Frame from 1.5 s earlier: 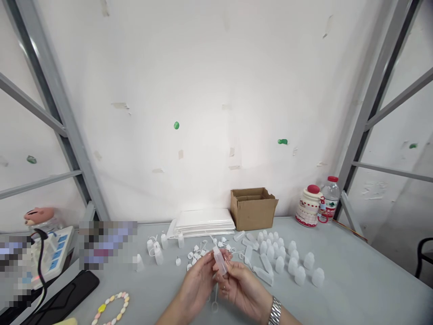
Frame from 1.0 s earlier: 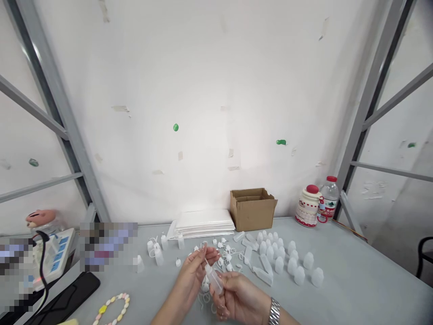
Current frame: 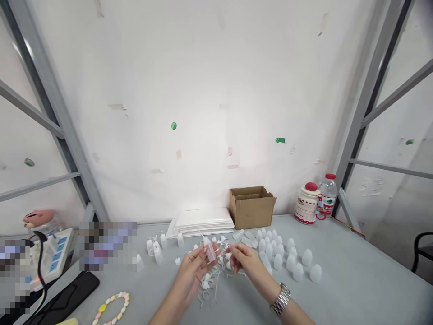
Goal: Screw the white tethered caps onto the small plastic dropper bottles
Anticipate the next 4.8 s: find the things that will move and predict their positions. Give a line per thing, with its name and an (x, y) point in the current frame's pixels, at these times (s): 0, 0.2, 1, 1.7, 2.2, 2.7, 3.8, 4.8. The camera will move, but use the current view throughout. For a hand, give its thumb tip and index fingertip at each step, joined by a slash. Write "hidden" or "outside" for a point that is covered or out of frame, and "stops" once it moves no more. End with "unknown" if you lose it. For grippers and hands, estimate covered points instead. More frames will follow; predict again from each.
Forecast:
small translucent dropper bottle: (209, 250) (204, 249) (206, 247) (221, 257) (221, 263) stops
small white bottle cap: (229, 265) (229, 265) (229, 265) (230, 247) (226, 256) stops
left hand: (209, 246)/(215, 245) (205, 244)/(207, 241) (211, 247)/(202, 247) (225, 263)/(215, 261) (223, 267)/(217, 264) (214, 266)/(220, 265) (214, 263)/(208, 238) (213, 265)/(217, 244)
right hand: (228, 247)/(226, 256) (235, 253)/(226, 252) (234, 266)/(228, 269) (229, 247)/(227, 244) (225, 257)/(227, 257) (227, 262)/(224, 259) (226, 259)/(223, 261) (224, 251)/(227, 267)

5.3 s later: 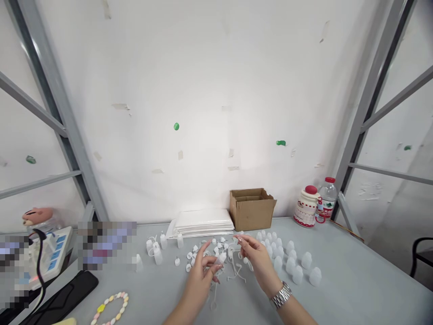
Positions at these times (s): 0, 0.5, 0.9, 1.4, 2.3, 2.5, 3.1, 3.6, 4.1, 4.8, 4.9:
small translucent dropper bottle: (220, 260) (224, 264) (224, 264) (225, 265) (224, 265) (224, 265) (224, 267) (223, 268) (223, 264) (188, 263) (156, 270)
small white bottle cap: (223, 256) (227, 260) (227, 261) (228, 260) (228, 260) (228, 260) (227, 262) (226, 264) (225, 260) (190, 259) (156, 266)
left hand: (218, 260)/(209, 242) (224, 264)/(215, 246) (224, 265)/(216, 247) (224, 265)/(216, 247) (224, 265)/(216, 247) (224, 266)/(216, 247) (226, 268)/(216, 248) (223, 269)/(216, 247) (224, 264)/(215, 244) (191, 266)/(189, 259) (161, 271)/(158, 269)
right hand: (239, 238)/(234, 238) (235, 242)/(234, 251) (234, 243)/(234, 255) (231, 246)/(234, 258) (232, 245)/(234, 258) (231, 246)/(234, 258) (229, 248)/(230, 259) (227, 251)/(228, 264) (230, 246)/(230, 254) (235, 243)/(230, 247) (235, 242)/(231, 245)

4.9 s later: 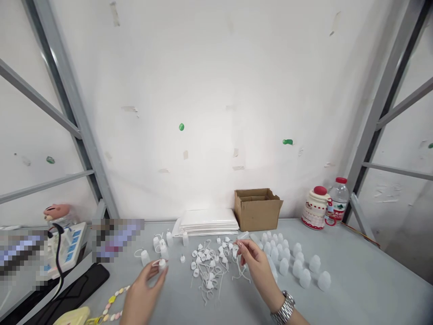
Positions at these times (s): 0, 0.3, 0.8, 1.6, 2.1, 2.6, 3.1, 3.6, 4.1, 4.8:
small translucent dropper bottle: (162, 266) (156, 266) (156, 276) (163, 273) (148, 267) stops
small white bottle cap: (162, 263) (156, 262) (158, 272) (166, 268) (149, 262) stops
small translucent dropper bottle: hidden hidden (265, 275) (260, 266) (258, 261) (254, 254) (243, 257) (229, 260) stops
left hand: (167, 267)/(164, 265) (159, 266)/(155, 263) (154, 275)/(144, 264) (155, 277)/(165, 267) (153, 265)/(147, 263) unknown
right hand: (240, 242)/(235, 245) (242, 240)/(236, 243) (263, 254)/(260, 256) unknown

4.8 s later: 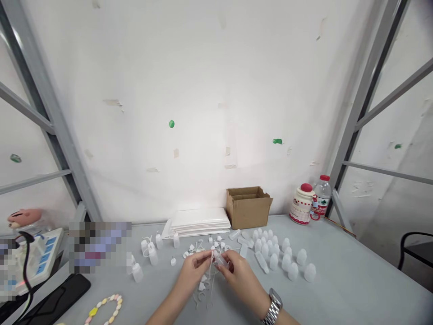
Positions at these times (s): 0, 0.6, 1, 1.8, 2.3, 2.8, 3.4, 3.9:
thin white tether strap: (211, 263) (209, 256) (206, 255) (205, 257) (205, 250) (203, 249) (204, 244) (204, 244)
left hand: (216, 257)/(219, 254) (218, 260)/(220, 245) (214, 254)/(217, 251) (210, 254)/(217, 252) (209, 254)/(215, 249) (210, 252)/(215, 250) (211, 253)/(218, 245) (210, 251)/(218, 246)
right hand: (221, 265)/(220, 265) (220, 263)/(220, 263) (219, 268)/(219, 265) (216, 269)/(216, 264) (212, 265)/(214, 264) (212, 266)/(214, 264) (213, 263)/(216, 261) (214, 261)/(213, 262)

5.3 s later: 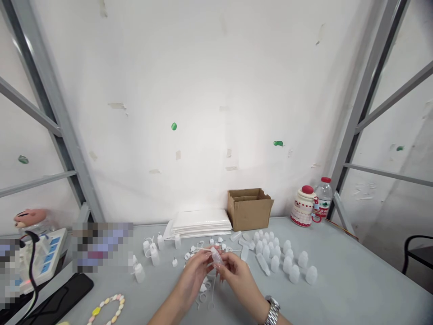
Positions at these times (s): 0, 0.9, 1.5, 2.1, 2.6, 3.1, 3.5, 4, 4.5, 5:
small translucent dropper bottle: (217, 258) (216, 263) (215, 265) (211, 249) (189, 236) (196, 239) (205, 246) (209, 252) (210, 253) (217, 260)
thin white tether strap: (205, 250) (209, 240) (206, 243) (216, 257) (195, 243) (201, 242) (208, 239) hidden hidden hidden
small white bottle cap: hidden hidden hidden hidden hidden (210, 279) (224, 247) (231, 245) (228, 249) (224, 252)
left hand: (211, 253)/(218, 248) (212, 253)/(223, 253) (212, 251)/(220, 252) (214, 252)/(216, 246) (192, 236)/(192, 232) (200, 241)/(197, 235) (212, 251)/(207, 242) (215, 257)/(211, 247) (215, 257)/(212, 249) (220, 267)/(221, 254)
right hand: (215, 262)/(214, 264) (219, 264)/(215, 272) (218, 264)/(210, 270) (222, 250)/(216, 264) (205, 292)/(196, 289) (216, 281)/(209, 279) (225, 251)/(225, 247) (231, 242)/(230, 239) (226, 247)/(225, 246) (224, 251)/(223, 250)

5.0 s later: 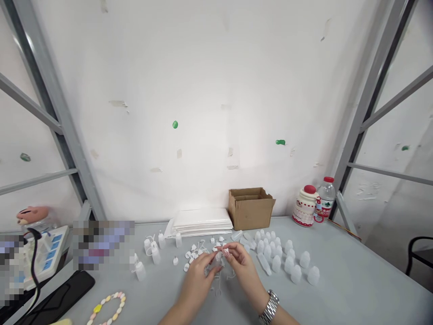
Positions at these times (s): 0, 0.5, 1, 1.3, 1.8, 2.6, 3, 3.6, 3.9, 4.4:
small translucent dropper bottle: (218, 259) (220, 265) (224, 264) (225, 265) (222, 263) (221, 265) (221, 264) (223, 271) (224, 279) (218, 262)
small white bottle cap: (225, 252) (222, 257) (225, 255) (226, 256) (224, 254) (225, 256) (226, 256) (226, 262) (230, 264) (224, 256)
left hand: (221, 266)/(222, 254) (219, 270)/(223, 259) (226, 267)/(225, 249) (226, 267)/(226, 251) (227, 268)/(224, 249) (228, 270)/(224, 248) (225, 265)/(223, 247) (225, 270)/(225, 247) (228, 276)/(230, 251) (216, 265)/(215, 240)
right hand: (225, 250)/(224, 249) (220, 256)/(219, 257) (225, 253)/(223, 253) (227, 253)/(224, 253) (225, 254)/(221, 251) (225, 257)/(223, 253) (226, 256)/(226, 253) (226, 262)/(224, 258) (228, 265)/(226, 262) (223, 255)/(220, 252)

